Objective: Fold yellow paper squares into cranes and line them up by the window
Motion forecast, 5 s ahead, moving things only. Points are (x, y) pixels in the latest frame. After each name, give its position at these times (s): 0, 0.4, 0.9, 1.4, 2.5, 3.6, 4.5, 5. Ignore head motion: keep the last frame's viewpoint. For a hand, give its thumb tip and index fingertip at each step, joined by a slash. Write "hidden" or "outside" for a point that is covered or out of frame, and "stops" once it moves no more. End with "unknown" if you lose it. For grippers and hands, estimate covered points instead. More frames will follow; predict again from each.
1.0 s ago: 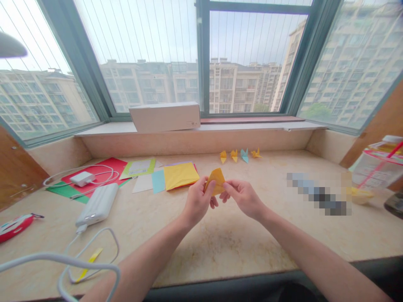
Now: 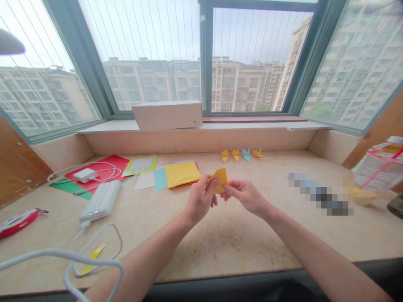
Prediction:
yellow folded origami paper: (219, 180) (219, 179) (220, 180) (221, 182) (224, 193) (221, 185) (221, 179) (221, 180)
left hand: (217, 180)/(217, 186) (217, 178)/(216, 185) (218, 180)/(216, 186) (221, 182)/(219, 188) (220, 181)/(218, 195) (217, 179)/(214, 168) (216, 178)/(218, 173) (215, 177)/(217, 171)
right hand: (224, 187)/(221, 192) (226, 187)/(221, 193) (223, 190)/(220, 196) (224, 187)/(225, 193) (226, 184)/(224, 180) (230, 180)/(230, 189) (226, 191)/(218, 189) (227, 191)/(223, 192)

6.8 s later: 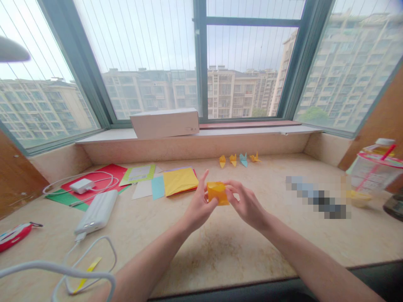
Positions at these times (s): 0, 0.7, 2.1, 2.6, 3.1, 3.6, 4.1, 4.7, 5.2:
yellow folded origami paper: (218, 192) (217, 191) (220, 196) (220, 198) (219, 194) (220, 202) (223, 204) (225, 206) (221, 196)
left hand: (221, 198)/(209, 171) (218, 195)/(221, 191) (218, 195)/(217, 180) (211, 196)/(219, 185) (212, 183)/(218, 180) (222, 192)/(223, 197) (223, 194)/(223, 199) (223, 198)/(223, 202) (217, 191)/(216, 195)
right hand: (228, 194)/(222, 185) (222, 200)/(223, 202) (226, 192)/(223, 189) (228, 192)/(226, 189) (230, 187)/(227, 190) (229, 193)/(224, 197) (229, 186)/(227, 181) (229, 183)/(226, 187) (223, 190)/(225, 183)

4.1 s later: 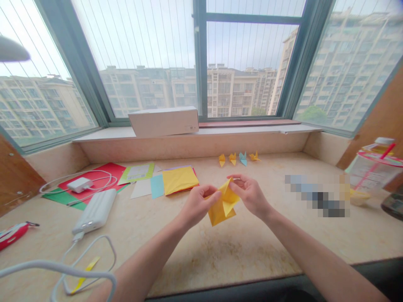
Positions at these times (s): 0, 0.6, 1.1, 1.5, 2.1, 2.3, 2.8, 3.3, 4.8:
yellow folded origami paper: (222, 203) (225, 204) (220, 195) (221, 197) (221, 196) (221, 195) (222, 196) (222, 196) (218, 185)
left hand: (222, 193)/(222, 198) (222, 197)/(222, 201) (216, 189)/(216, 194) (221, 188)/(224, 198) (218, 188)/(218, 189) (216, 187)/(217, 189) (220, 193)/(218, 190) (218, 191)/(216, 190) (204, 176)/(207, 182)
right hand: (229, 184)/(227, 180) (229, 182)/(225, 185) (223, 189)/(225, 182) (226, 191)/(219, 191) (224, 194)/(218, 188) (224, 192)/(219, 187) (227, 194)/(217, 192) (229, 192)/(220, 189) (227, 188)/(223, 185)

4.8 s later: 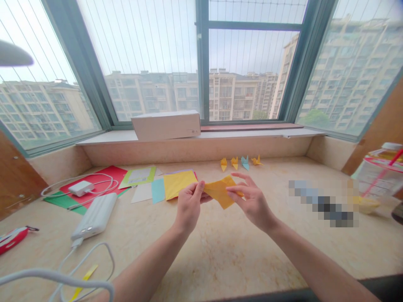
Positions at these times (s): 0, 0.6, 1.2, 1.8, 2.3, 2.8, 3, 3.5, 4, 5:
yellow folded origami paper: (221, 191) (230, 182) (216, 188) (215, 193) (218, 186) (221, 187) (222, 186) (225, 185) (227, 184) (228, 184)
left hand: (206, 181)/(209, 187) (200, 179)/(207, 186) (217, 190)/(220, 187) (214, 187)/(209, 182) (219, 193)/(221, 185) (226, 201)/(228, 186) (227, 200)/(228, 191) (229, 201)/(230, 199) (227, 197)/(229, 203) (228, 200)/(229, 209)
right hand: (230, 194)/(226, 191) (236, 183)/(234, 180) (222, 209)/(214, 201) (229, 200)/(218, 195) (226, 200)/(222, 197) (226, 197)/(227, 196) (228, 195)/(229, 194) (229, 193)/(230, 190) (233, 188)/(236, 183) (237, 185)/(239, 180)

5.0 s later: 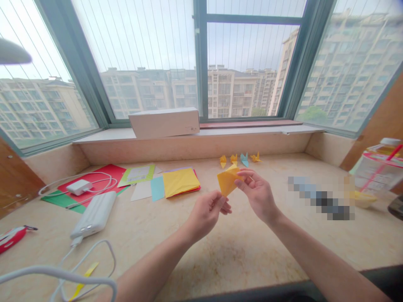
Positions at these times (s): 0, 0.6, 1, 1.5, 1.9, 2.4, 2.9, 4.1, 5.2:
yellow folded origami paper: (228, 180) (225, 182) (222, 186) (231, 191) (227, 199) (226, 198) (228, 197) (229, 195) (233, 198)
left hand: (228, 197)/(229, 205) (227, 194)/(229, 203) (215, 186)/(217, 188) (223, 191)/(224, 187) (220, 189)/(224, 191) (216, 186)/(223, 193) (215, 185)/(219, 190) (220, 192)/(219, 201) (222, 194)/(222, 202)
right hand: (236, 181)/(238, 176) (233, 183)/(235, 173) (227, 192)/(229, 175) (230, 186)/(229, 186) (228, 194)/(221, 191) (230, 198)/(219, 196) (225, 207)/(218, 196) (230, 196)/(227, 188) (232, 189)/(231, 195)

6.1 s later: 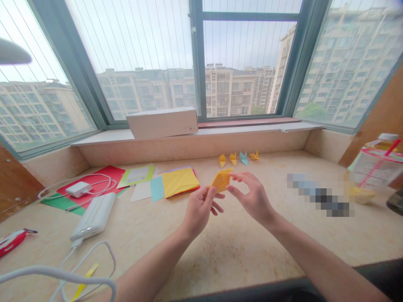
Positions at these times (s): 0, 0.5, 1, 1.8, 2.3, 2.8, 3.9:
yellow folded origami paper: (221, 181) (222, 186) (221, 186) (218, 192) (219, 187) (221, 192) (223, 193)
left hand: (216, 187)/(221, 195) (227, 196)/(230, 196) (224, 193)/(228, 199) (219, 189)/(225, 200) (221, 193)/(226, 197) (221, 194)/(222, 201) (225, 193)/(227, 196)
right hand: (229, 185)/(230, 176) (227, 190)/(227, 180) (226, 193)/(224, 194) (227, 195)/(221, 194) (224, 189)/(220, 192) (224, 191)/(223, 196) (227, 189)/(224, 190)

